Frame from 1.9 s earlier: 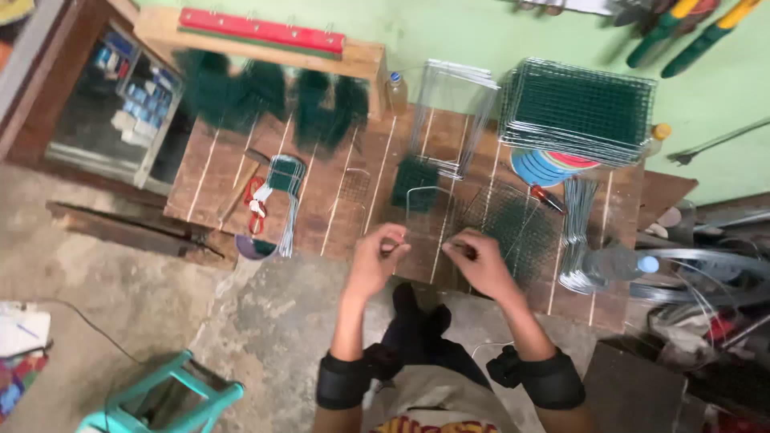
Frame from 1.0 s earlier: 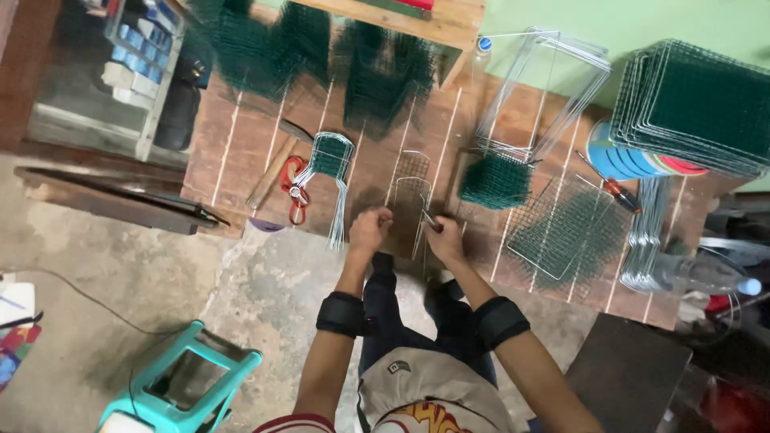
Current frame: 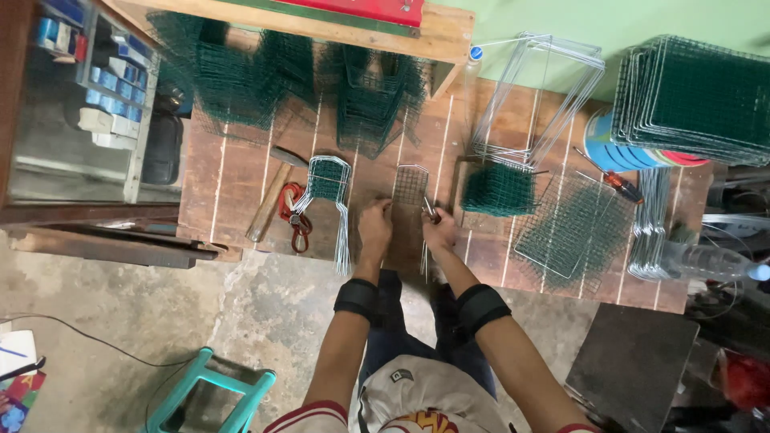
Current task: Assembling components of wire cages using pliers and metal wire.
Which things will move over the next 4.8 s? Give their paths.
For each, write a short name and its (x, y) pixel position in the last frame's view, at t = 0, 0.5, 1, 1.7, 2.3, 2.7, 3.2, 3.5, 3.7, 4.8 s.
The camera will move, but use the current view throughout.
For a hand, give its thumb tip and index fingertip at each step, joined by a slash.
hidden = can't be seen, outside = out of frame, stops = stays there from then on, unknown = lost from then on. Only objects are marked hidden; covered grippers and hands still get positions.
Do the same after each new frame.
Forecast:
red-handled pliers: (432, 213) (432, 219) (439, 246) (443, 247) (444, 249) (446, 247) (509, 277) (599, 291) (649, 300) (690, 297)
bent U-shaped metal wire: (410, 202) (413, 202) (416, 205) (428, 208) (424, 209) (426, 211) (463, 215) (568, 294) stops
left hand: (387, 206)/(390, 200) (391, 207)/(390, 201) (385, 208)/(390, 201) (395, 214)/(399, 205) (395, 215)/(396, 211) (401, 218)/(397, 210) (416, 220)/(416, 206) (483, 248)/(487, 230) (542, 289)/(552, 272) (550, 274)/(559, 258)
right hand: (423, 214)/(426, 214) (424, 223)/(426, 219) (430, 248)/(431, 240) (426, 246)/(432, 243) (432, 244)/(435, 241) (433, 245)/(439, 239) (495, 279)/(503, 278) (588, 289)/(593, 289) (644, 302)/(645, 293) (667, 290)/(672, 279)

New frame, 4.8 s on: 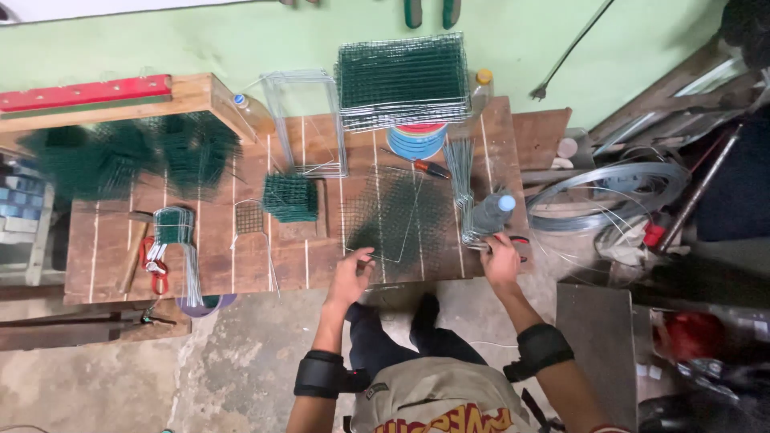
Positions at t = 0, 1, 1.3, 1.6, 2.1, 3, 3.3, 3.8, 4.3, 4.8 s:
red-handled pliers: (503, 245) (488, 243) (449, 243) (358, 216) (288, 191) (292, 183) (296, 179) (314, 174) (339, 170) (331, 183)
bent metal wire with long leg: (474, 241) (445, 218) (404, 208) (292, 182) (197, 179) (188, 166) (192, 167) (194, 165) (239, 171) (261, 174)
small green mesh piece: hidden hidden hidden hidden hidden hidden (271, 185) (273, 168) (287, 176) (272, 178)
left hand: (370, 264)/(371, 248) (446, 221)/(450, 213) (405, 224)/(412, 226) (271, 198)/(284, 188) (155, 184)/(164, 171) (149, 171)/(161, 159) (154, 171)/(167, 159) (157, 159)/(171, 147) (203, 165)/(225, 155) (218, 170)/(240, 157)
right hand: (485, 247)/(484, 236) (460, 237)/(462, 229) (425, 246)/(418, 238) (330, 216)/(331, 199) (272, 220)/(276, 172) (276, 208)/(278, 167) (278, 191)/(281, 166) (295, 168)/(298, 160) (322, 166)/(328, 156) (308, 184)/(310, 170)

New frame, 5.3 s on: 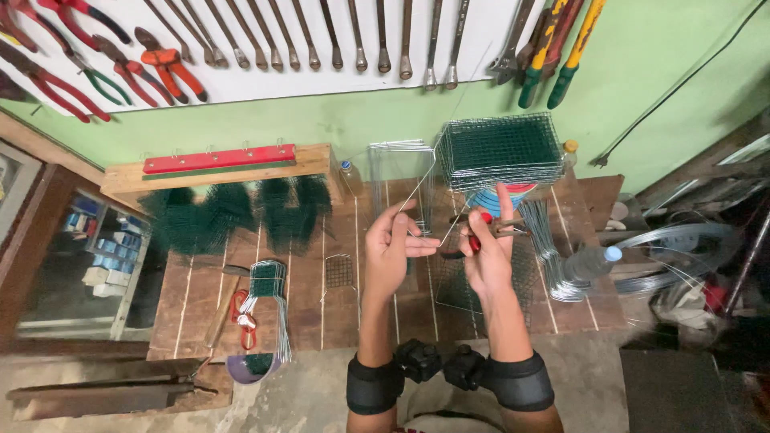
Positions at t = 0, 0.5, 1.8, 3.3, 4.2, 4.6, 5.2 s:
red-handled pliers: (485, 229) (473, 235) (539, 232) (583, 226) (597, 227) (616, 243) (608, 245)
bent metal wire with long leg: (431, 216) (440, 214) (494, 208) (535, 207) (546, 211) (567, 222) (558, 224)
small green mesh piece: (431, 226) (427, 228) (481, 225) (522, 226) (530, 235) (546, 246) (539, 247)
left hand: (402, 217)/(413, 202) (407, 217)/(419, 206) (492, 225)/(469, 185) (546, 232)/(514, 195) (563, 238)/(525, 193) (576, 258)/(538, 204) (572, 260)/(535, 209)
right hand: (474, 217)/(502, 186) (464, 218)/(473, 215) (542, 201)/(529, 211) (570, 217)/(557, 208) (580, 222)/(570, 211) (604, 243)/(596, 232) (594, 248)/(585, 234)

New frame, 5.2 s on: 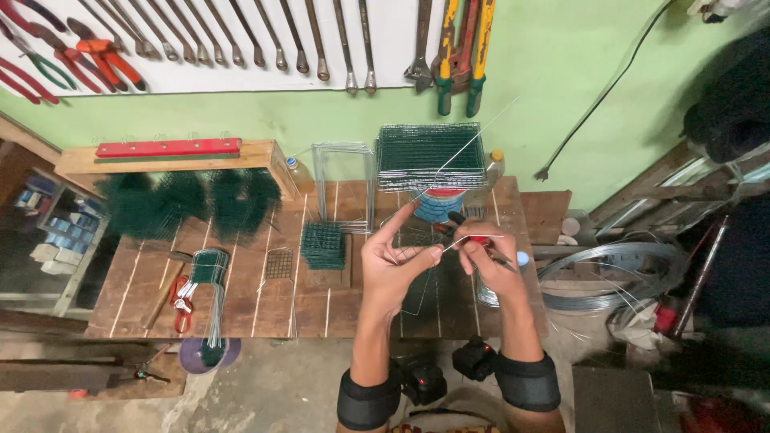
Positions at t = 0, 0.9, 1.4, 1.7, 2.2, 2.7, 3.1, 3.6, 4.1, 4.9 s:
red-handled pliers: (480, 242) (484, 244) (485, 233) (480, 233) (459, 227) (412, 229) (408, 228) (408, 233) (436, 207) (431, 212)
bent metal wire with long leg: (433, 219) (438, 221) (433, 211) (431, 208) (412, 206) (367, 199) (373, 205) (373, 206) (383, 208) (390, 208)
small green mesh piece: (415, 241) (420, 243) (416, 238) (412, 238) (396, 234) (358, 225) (357, 227) (356, 230) (364, 228) (371, 229)
left hand: (436, 253)/(413, 204) (440, 253)/(423, 209) (435, 248)/(406, 203) (436, 246)/(409, 202) (415, 241)/(388, 201) (376, 231)/(350, 195) (378, 238)/(356, 199) (374, 239)/(356, 197) (368, 236)/(367, 199) (382, 241)/(377, 197)
right hand: (467, 244)/(462, 231) (473, 234)/(466, 234) (469, 230)/(464, 228) (464, 229)/(460, 226) (447, 223)/(444, 222) (408, 231)/(405, 229) (406, 229)/(405, 220) (405, 231)/(405, 223) (405, 236)/(422, 213) (410, 238)/(416, 218)

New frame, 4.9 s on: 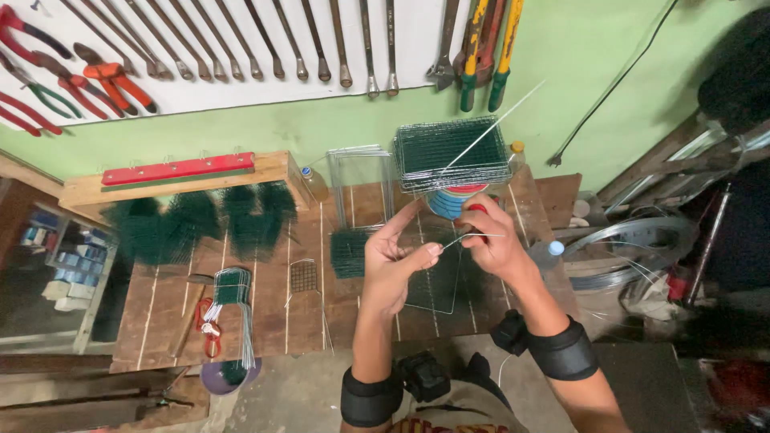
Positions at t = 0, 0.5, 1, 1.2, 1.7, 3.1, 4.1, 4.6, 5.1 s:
red-handled pliers: (476, 214) (482, 206) (477, 235) (482, 242) (480, 246) (469, 238) (465, 246) (457, 235) (460, 249)
bent metal wire with long leg: (436, 214) (446, 221) (421, 210) (427, 214) (415, 213) (428, 218) (443, 227) (443, 230) (415, 212)
small green mesh piece: (417, 237) (425, 238) (405, 241) (407, 243) (403, 245) (412, 244) (424, 247) (426, 249) (402, 237)
left hand: (435, 249)/(419, 205) (429, 247)/(432, 211) (425, 240)/(399, 219) (429, 245)/(406, 229) (425, 249)/(394, 220) (429, 258)/(405, 205) (431, 265)/(427, 213) (424, 266)/(427, 215) (414, 249)/(392, 203)
right hand: (461, 243)/(459, 222) (463, 248)/(469, 216) (471, 233)/(463, 230) (459, 228)/(455, 223) (457, 232)/(458, 237) (464, 256)/(463, 248) (462, 272)/(458, 253) (453, 265)/(455, 242) (437, 240)/(436, 231)

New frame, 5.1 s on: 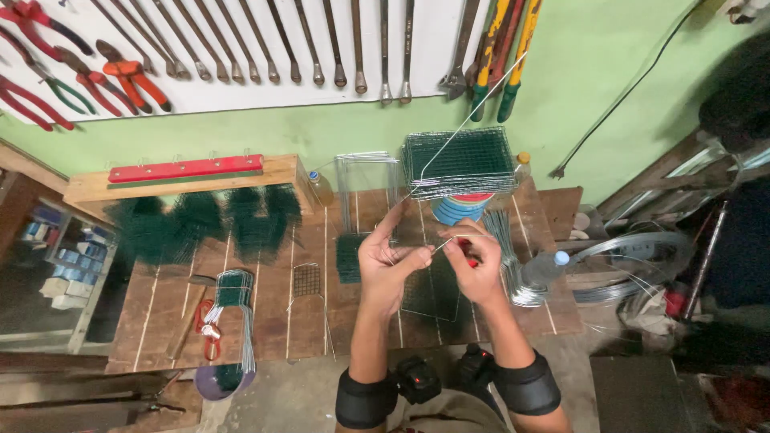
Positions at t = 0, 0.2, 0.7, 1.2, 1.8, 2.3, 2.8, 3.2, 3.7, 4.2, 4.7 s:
red-handled pliers: (470, 254) (485, 248) (481, 238) (482, 200) (494, 229) (511, 243) (518, 246) (519, 239) (501, 248) (494, 247) (501, 250)
bent metal wire with long leg: (426, 216) (429, 217) (427, 232) (429, 234) (440, 240) (453, 246) (458, 254) (456, 247) (448, 246) (439, 254) (445, 248)
small green mesh piece: (413, 241) (413, 241) (411, 244) (427, 220) (438, 231) (451, 238) (447, 245) (446, 237) (443, 234) (446, 242) (455, 231)
left hand: (425, 253)/(403, 207) (430, 251)/(408, 205) (414, 238)/(405, 208) (414, 235)/(408, 216) (427, 234)/(427, 219) (433, 240)/(436, 223) (439, 243)/(423, 208) (434, 240)/(419, 215) (425, 237)/(412, 211) (419, 235)/(420, 220) (425, 239)/(431, 223)
right hand: (447, 244)/(446, 236) (466, 243)/(462, 238) (463, 232)/(459, 237) (472, 188)/(459, 187) (484, 217)/(475, 212) (510, 224)/(501, 216) (518, 226)/(500, 221) (514, 222)/(500, 214) (495, 226)/(482, 220) (484, 228)/(479, 231) (496, 226)/(493, 235)

